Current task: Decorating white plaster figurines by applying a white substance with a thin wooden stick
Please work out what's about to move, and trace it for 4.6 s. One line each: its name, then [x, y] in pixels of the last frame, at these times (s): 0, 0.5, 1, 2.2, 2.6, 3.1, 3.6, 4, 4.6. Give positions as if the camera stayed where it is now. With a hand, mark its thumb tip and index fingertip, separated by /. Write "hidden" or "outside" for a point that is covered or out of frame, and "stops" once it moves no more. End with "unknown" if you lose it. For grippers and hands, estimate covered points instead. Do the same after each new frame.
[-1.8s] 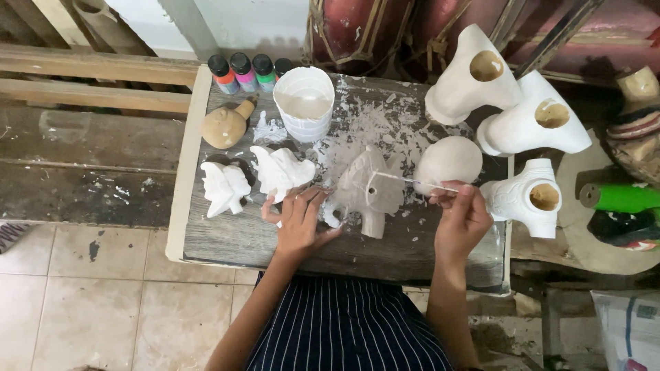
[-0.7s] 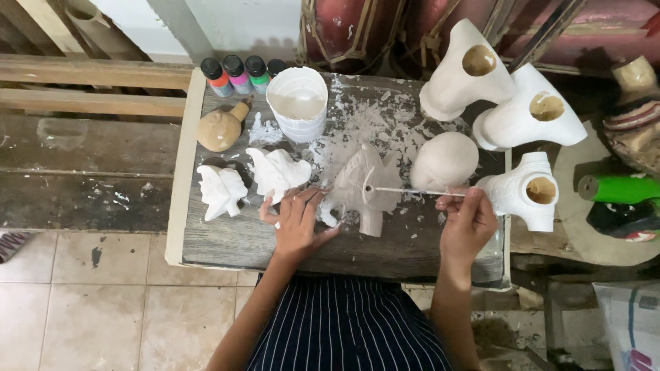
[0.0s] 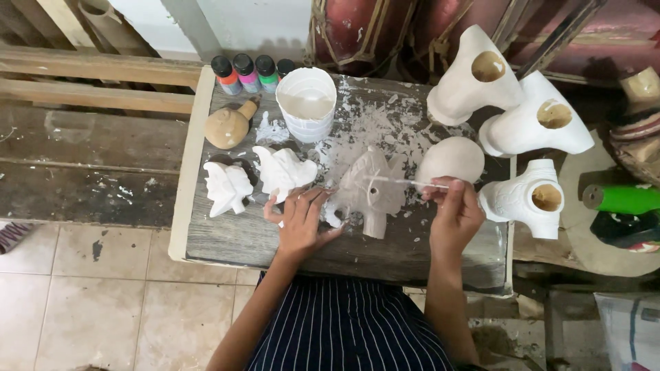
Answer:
thin white-coated brush stick: [408, 182] [395, 185] [392, 188] [414, 175] [419, 178] [415, 196] [420, 182] [414, 183] [413, 191]
right hand: [461, 183]/[438, 186] [442, 173]/[420, 181] [436, 175]/[414, 184] [469, 183]/[446, 182] [475, 187]/[451, 186] [477, 189]/[450, 193] [480, 187]/[459, 187] [469, 186]/[449, 187] [471, 188]/[449, 192]

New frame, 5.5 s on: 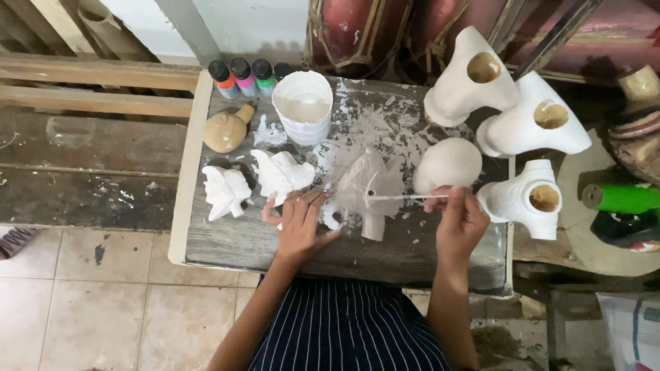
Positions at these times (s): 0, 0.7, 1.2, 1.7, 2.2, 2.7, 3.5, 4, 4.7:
thin white-coated brush stick: [407, 197] [401, 194] [408, 216] [397, 210] [400, 222] [396, 220] [396, 213] [400, 193] [394, 203]
right hand: [461, 188]/[437, 196] [454, 188]/[430, 194] [447, 212]/[427, 217] [430, 217]/[413, 218] [418, 219]/[407, 228] [421, 221]/[405, 226] [423, 207]/[407, 213] [434, 197]/[412, 201] [431, 189]/[410, 200]

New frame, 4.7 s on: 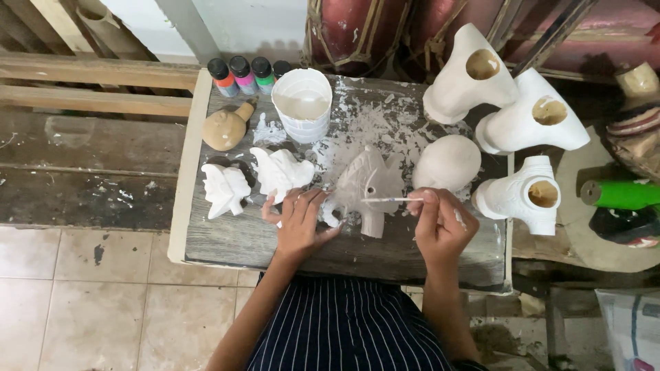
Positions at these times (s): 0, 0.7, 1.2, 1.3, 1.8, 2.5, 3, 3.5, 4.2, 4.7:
thin white-coated brush stick: [393, 200] [389, 196] [398, 180] [399, 195] [430, 188] [411, 208] [417, 175] [381, 81] [306, 100] [317, 96]
left hand: [348, 224]/[328, 193] [348, 223]/[328, 194] [344, 218]/[326, 194] [344, 217]/[326, 193] [335, 215]/[320, 195] [337, 216]/[318, 193] [337, 211]/[313, 190] stops
right hand: [430, 186]/[408, 197] [426, 179]/[404, 191] [435, 176]/[412, 181] [435, 181]/[414, 194] [481, 199]/[454, 198] [456, 196]/[432, 207] [486, 173]/[455, 177] [444, 84]/[432, 89] [309, 101]/[309, 100] [345, 101]/[336, 98]

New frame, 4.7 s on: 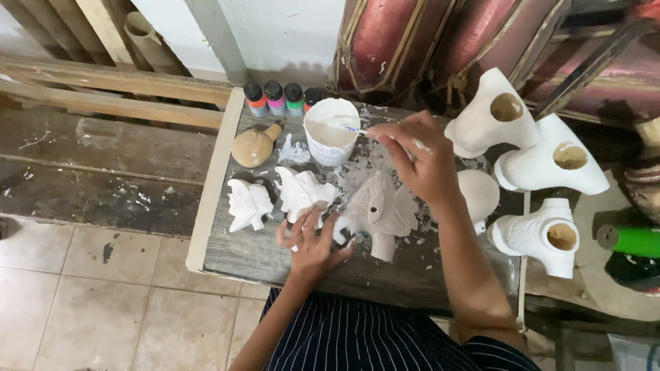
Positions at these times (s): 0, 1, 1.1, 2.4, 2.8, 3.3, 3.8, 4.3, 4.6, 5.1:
thin white-coated brush stick: [353, 129] [431, 218] [430, 218] [437, 214] [440, 210] [432, 216] [430, 223] stops
right hand: [379, 136]/[370, 133] [484, 223]/[468, 225] [483, 224]/[466, 225] [487, 225]/[473, 225] [491, 223]/[476, 223] [484, 222]/[467, 226] [483, 224]/[465, 229] stops

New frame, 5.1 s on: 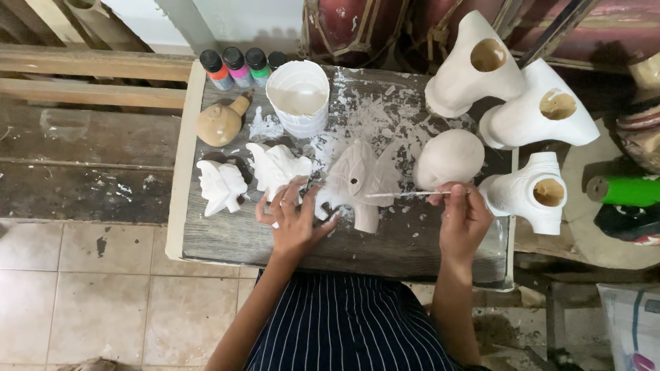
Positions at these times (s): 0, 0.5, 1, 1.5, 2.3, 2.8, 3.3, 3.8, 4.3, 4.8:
thin white-coated brush stick: [408, 194] [419, 180] [421, 191] [418, 200] [420, 200] [433, 191] [429, 206] [426, 187] [413, 193] [384, 180]
right hand: [463, 189]/[444, 197] [471, 188]/[455, 189] [475, 192]/[459, 196] [472, 194]/[455, 200] [475, 195]/[460, 202] [488, 199]/[472, 204] [485, 203]/[471, 208] [479, 192]/[463, 195] [466, 185]/[450, 192] [422, 172]/[405, 178]

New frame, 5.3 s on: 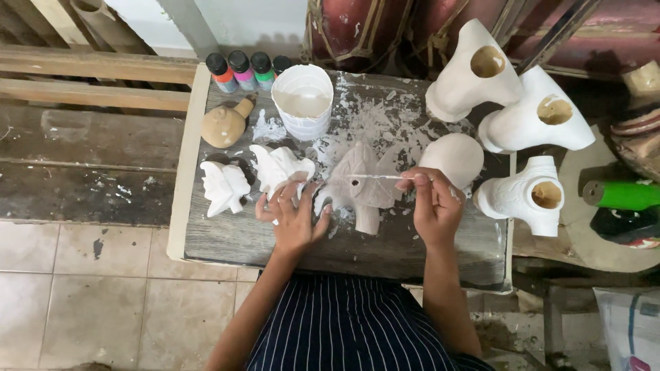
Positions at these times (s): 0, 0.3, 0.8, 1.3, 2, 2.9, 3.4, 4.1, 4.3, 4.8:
thin white-coated brush stick: [378, 176] [377, 184] [378, 174] [377, 171] [368, 190] [382, 170] [390, 172] [394, 186] [405, 178] [402, 183]
right hand: [417, 173]/[401, 178] [412, 175]/[398, 182] [414, 171]/[398, 176] [419, 170]/[400, 172] [401, 183]/[387, 190] [419, 174]/[401, 175] [432, 180]/[414, 180] [442, 189]/[424, 189] [453, 190]/[434, 188] [450, 179]/[430, 184]

